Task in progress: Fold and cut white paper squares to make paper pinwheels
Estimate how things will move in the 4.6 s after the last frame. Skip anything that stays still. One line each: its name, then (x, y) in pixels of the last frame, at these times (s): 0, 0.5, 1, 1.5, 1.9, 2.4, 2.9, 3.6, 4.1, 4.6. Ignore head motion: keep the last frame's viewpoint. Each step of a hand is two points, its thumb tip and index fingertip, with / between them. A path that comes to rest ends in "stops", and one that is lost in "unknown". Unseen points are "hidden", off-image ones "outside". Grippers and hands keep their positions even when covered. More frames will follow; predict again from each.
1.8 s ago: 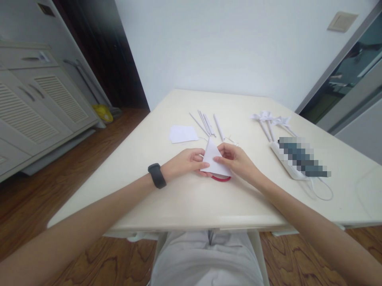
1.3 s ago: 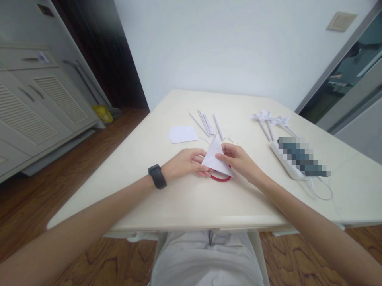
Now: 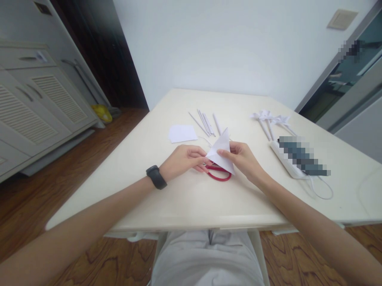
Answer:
folded white paper square: (222, 153) (222, 152) (222, 151) (217, 146) (214, 143) (208, 145) (212, 154) (215, 170) (212, 167) (201, 160)
left hand: (212, 159)/(210, 162) (210, 158)/(206, 163) (209, 155)/(207, 159) (206, 151)/(203, 157) (202, 147)/(201, 153) (205, 150)/(203, 152) (208, 160)/(201, 161) (210, 173)/(215, 173) (209, 162)/(208, 165) (207, 153)/(205, 154)
right hand: (220, 151)/(217, 153) (220, 150)/(216, 151) (218, 153)/(214, 150) (218, 154)/(214, 153) (221, 149)/(221, 155) (218, 153)/(224, 159) (216, 153)/(224, 163) (217, 155)/(224, 160) (221, 148)/(224, 156) (213, 164)/(221, 170)

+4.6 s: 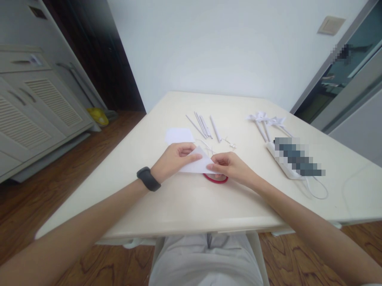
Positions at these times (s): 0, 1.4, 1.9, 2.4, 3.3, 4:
folded white paper square: (198, 163) (200, 161) (190, 153) (188, 151) (183, 147) (186, 150)
red-handled scissors: (215, 176) (215, 176) (208, 169) (212, 163) (216, 154) (211, 163)
left hand: (203, 156)/(202, 157) (205, 157)/(207, 156) (200, 153)/(201, 148) (196, 149)/(199, 143) (191, 143)/(193, 141) (194, 147)/(196, 143)
right hand: (210, 167)/(218, 173) (208, 170)/(215, 181) (210, 169)/(206, 168) (213, 165)/(213, 163) (214, 155)/(216, 164) (207, 164)/(212, 169)

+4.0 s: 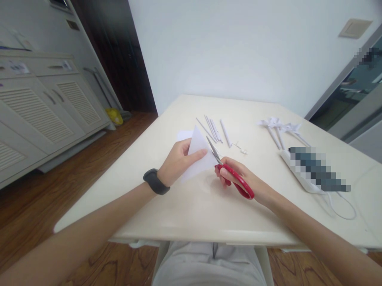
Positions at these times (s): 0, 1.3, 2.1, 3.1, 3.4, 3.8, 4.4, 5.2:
folded white paper square: (199, 154) (199, 156) (200, 158) (204, 166) stops
left hand: (208, 151)/(209, 147) (208, 150)/(212, 147) (209, 151)/(211, 150) (212, 156)/(216, 156) (213, 156)/(216, 156) (209, 152)/(212, 158) (209, 151)/(215, 150) (208, 151)/(215, 149)
right hand: (221, 170)/(225, 175) (220, 170)/(225, 179) (219, 173)/(223, 182) (221, 171)/(228, 185) (221, 171)/(228, 187) (220, 172)/(228, 185) (221, 170)/(229, 187) (222, 172)/(228, 190)

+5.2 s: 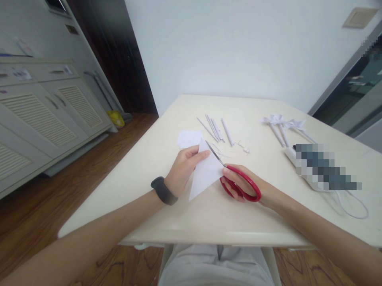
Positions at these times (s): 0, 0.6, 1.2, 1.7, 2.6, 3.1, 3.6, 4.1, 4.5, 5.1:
folded white paper square: (205, 168) (205, 168) (206, 167) (207, 171) (208, 164) (208, 168) (208, 171) (208, 171) (210, 171) (211, 176)
left hand: (211, 151)/(218, 148) (211, 151)/(218, 149) (209, 149)/(216, 153) (203, 146)/(205, 158) (212, 150)/(215, 148) (214, 153)/(218, 150) (215, 155)/(219, 154) (215, 155)/(220, 153) (215, 155)/(219, 155) (220, 162)/(223, 161)
right hand: (226, 172)/(232, 191) (225, 172)/(232, 190) (222, 173)/(232, 183) (225, 169)/(234, 180) (225, 172)/(234, 179) (222, 174)/(234, 179) (223, 175)/(234, 180) (222, 176)/(233, 180) (226, 169)/(235, 177) (230, 168)/(230, 162)

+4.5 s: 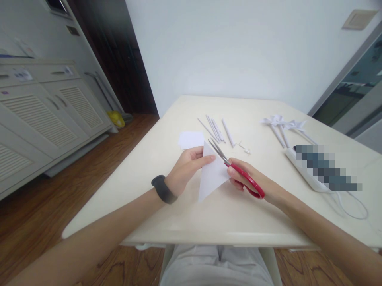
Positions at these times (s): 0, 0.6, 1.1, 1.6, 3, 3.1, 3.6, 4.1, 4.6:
folded white paper square: (212, 172) (213, 177) (211, 187) (209, 191) (210, 176) (211, 176) (223, 155) (222, 163) (224, 169)
red-handled scissors: (235, 168) (233, 167) (241, 182) stops
left hand: (217, 156)/(220, 156) (221, 163)/(224, 162) (222, 162)/(224, 176) (226, 170)/(225, 186) (216, 151)/(222, 159) (216, 151)/(222, 158) (222, 168)/(223, 153) (222, 164)/(224, 160) (226, 170)/(228, 165)
right hand: (227, 170)/(236, 178) (231, 168)/(231, 163) (232, 164)/(226, 165) (226, 174)/(228, 176) (224, 179)/(225, 180) (226, 178)/(227, 179) (237, 162)/(238, 165) (232, 163)/(230, 159) (238, 166)/(233, 163)

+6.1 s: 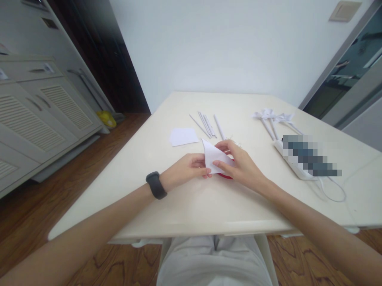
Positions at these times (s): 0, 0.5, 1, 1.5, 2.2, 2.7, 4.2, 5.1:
left hand: (213, 170)/(219, 164) (213, 174)/(219, 166) (211, 163)/(212, 168) (211, 166)/(212, 165) (208, 158)/(208, 156) (208, 156)/(209, 154) (207, 151)/(209, 156) (207, 155)/(205, 155)
right hand: (218, 163)/(216, 151) (222, 159)/(218, 153) (223, 157)/(221, 152) (223, 157)/(221, 152) (218, 162)/(214, 157) (219, 162)/(217, 158) (219, 164)/(216, 159) (223, 152)/(222, 152)

